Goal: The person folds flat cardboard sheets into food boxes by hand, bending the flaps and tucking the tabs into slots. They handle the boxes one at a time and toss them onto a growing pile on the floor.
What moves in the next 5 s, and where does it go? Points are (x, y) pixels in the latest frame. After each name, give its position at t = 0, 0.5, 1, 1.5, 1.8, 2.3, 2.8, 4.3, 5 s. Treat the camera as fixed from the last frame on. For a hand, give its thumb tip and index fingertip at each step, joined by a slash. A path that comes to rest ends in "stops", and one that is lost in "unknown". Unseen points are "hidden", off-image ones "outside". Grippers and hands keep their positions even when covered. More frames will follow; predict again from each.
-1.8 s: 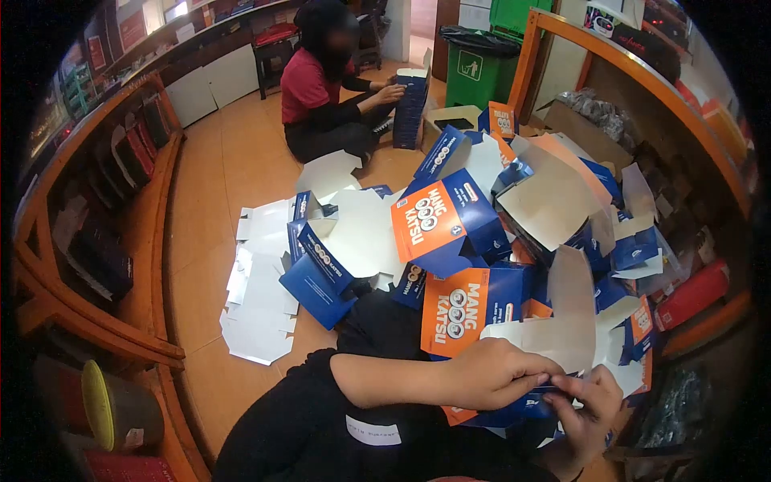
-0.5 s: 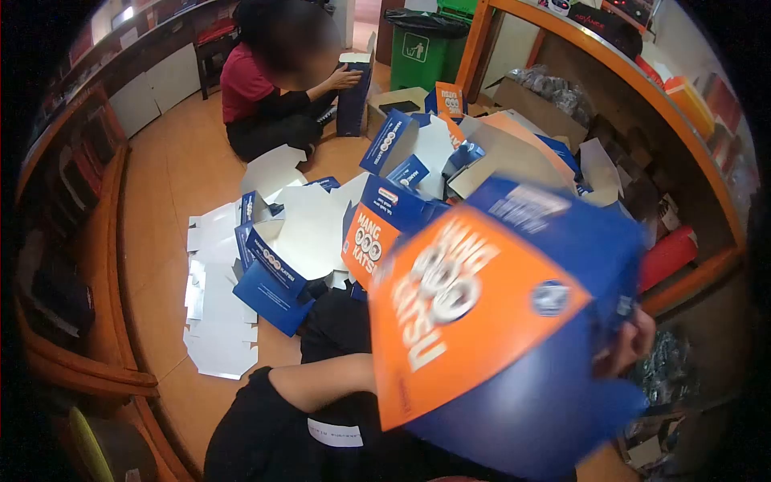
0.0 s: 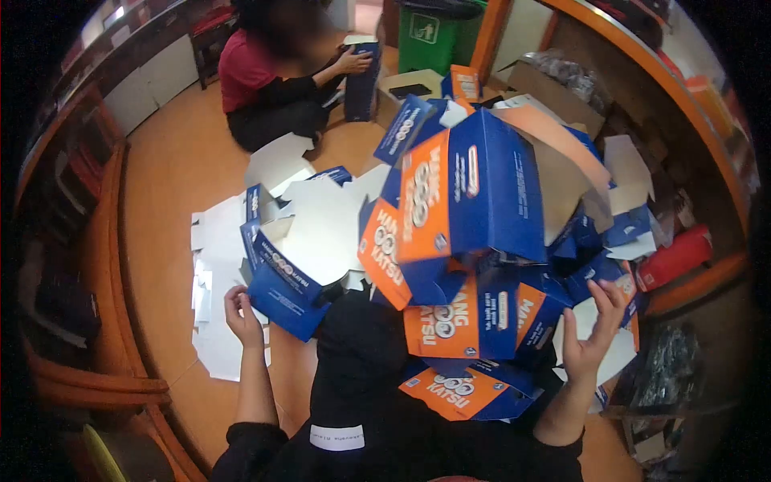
blue and orange cardboard food box: (476, 193) (433, 239) stops
blue and orange cardboard food box: (219, 289) (222, 291) (220, 282) (208, 295) (168, 178) (538, 334) (623, 431) (633, 394) (630, 410)
left hand: (249, 297)/(245, 288) (271, 333)/(255, 323) (265, 298)/(260, 300) (170, 292)/(170, 293) (180, 252)/(177, 238) (536, 405)/(546, 401) (628, 438)/(647, 432) (685, 366)/(702, 312) (606, 471)/(649, 417)
right hand: (574, 311)/(592, 285) (618, 326)/(637, 306) (624, 339)/(639, 320) (629, 347)/(646, 332) (606, 361)/(634, 340) (558, 432)/(579, 444) (640, 480)/(682, 452) (624, 447)/(668, 461) (645, 433)/(666, 419)

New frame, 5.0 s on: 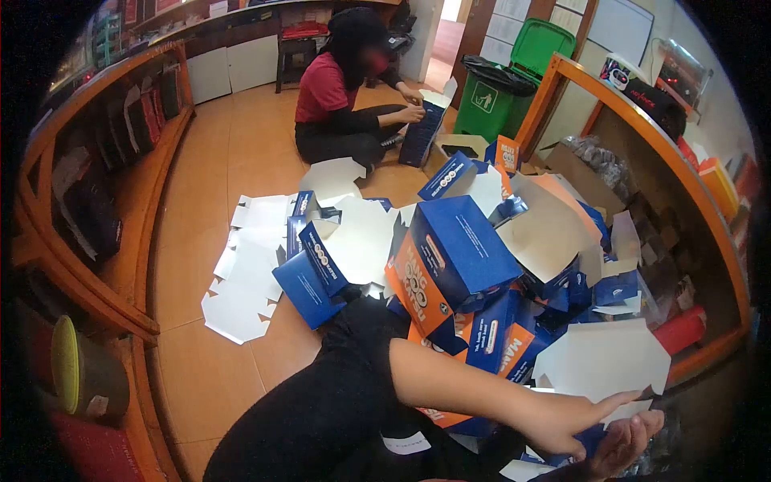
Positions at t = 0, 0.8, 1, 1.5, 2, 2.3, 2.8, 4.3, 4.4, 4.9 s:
blue and orange cardboard food box: (596, 386) (577, 406) (579, 400) (569, 405) (578, 400) (579, 394) (564, 373) (550, 360) (542, 360) (522, 361)
left hand: (576, 457)/(617, 415) (560, 427)/(563, 421) (565, 417)/(566, 417) (563, 416)/(578, 417) (556, 415)/(577, 413) (551, 410)/(568, 406) (552, 398)/(570, 393) (554, 395)/(573, 371) (550, 393)/(570, 367) (538, 385)/(561, 355)
right hand: (614, 429)/(635, 416) (566, 448)/(580, 435) (579, 432)/(594, 425) (570, 445)/(586, 428) (558, 441)/(579, 423) (560, 426)/(582, 415) (542, 428)/(567, 396) (578, 417)/(611, 385) (565, 418)/(607, 389) (557, 405)/(595, 372)

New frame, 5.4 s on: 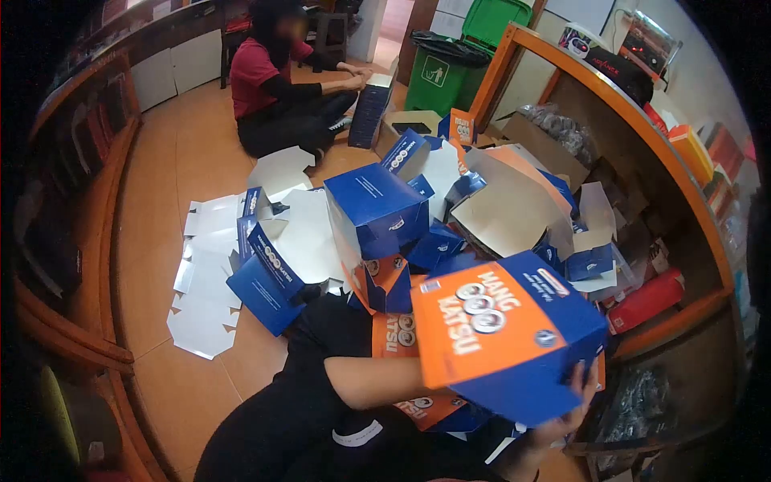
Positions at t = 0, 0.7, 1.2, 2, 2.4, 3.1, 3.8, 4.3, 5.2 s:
blue and orange cardboard food box: (512, 331) (535, 343) (531, 343) (453, 361) (259, 250) (282, 263) (460, 155) (450, 172) (441, 165)
blue and orange cardboard food box: (436, 412) (436, 412) (436, 412) (436, 412) (436, 412) (497, 413) (625, 224) (589, 209) (572, 198)
left hand: (524, 384)/(546, 349) (472, 402)/(499, 276) (495, 403)/(510, 282) (439, 404)/(485, 290) (266, 324)/(256, 246) (243, 280)/(236, 242) (466, 206)/(448, 117) (455, 179)/(449, 120) (217, 251)/(211, 238)
right hand: (563, 382)/(591, 361) (573, 396)/(565, 366) (558, 388)/(551, 360) (536, 321)/(539, 296) (471, 448)/(482, 393) (575, 393)/(576, 382) (663, 287)/(679, 277) (631, 272)/(656, 254) (620, 345)/(649, 343)

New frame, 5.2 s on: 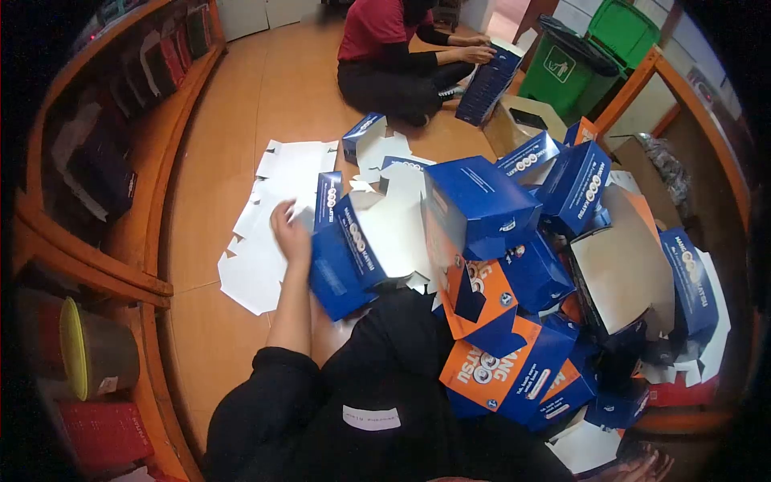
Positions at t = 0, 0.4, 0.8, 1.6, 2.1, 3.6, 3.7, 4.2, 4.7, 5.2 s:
blue and orange cardboard food box: (271, 223) (271, 223) (275, 220) (278, 193) (267, 192) hidden hidden (642, 462) (626, 467) outside
blue and orange cardboard food box: (337, 283) (300, 325) stops
left hand: (293, 214)/(287, 197) (288, 222)/(293, 226) (310, 270)/(298, 249) (250, 220)/(249, 225) (215, 164)/(217, 157) unknown
right hand: (656, 452)/(674, 458) (664, 454)/(680, 458) (670, 453)/(685, 454) (650, 469)/(658, 462) (646, 481)/(654, 476) unknown

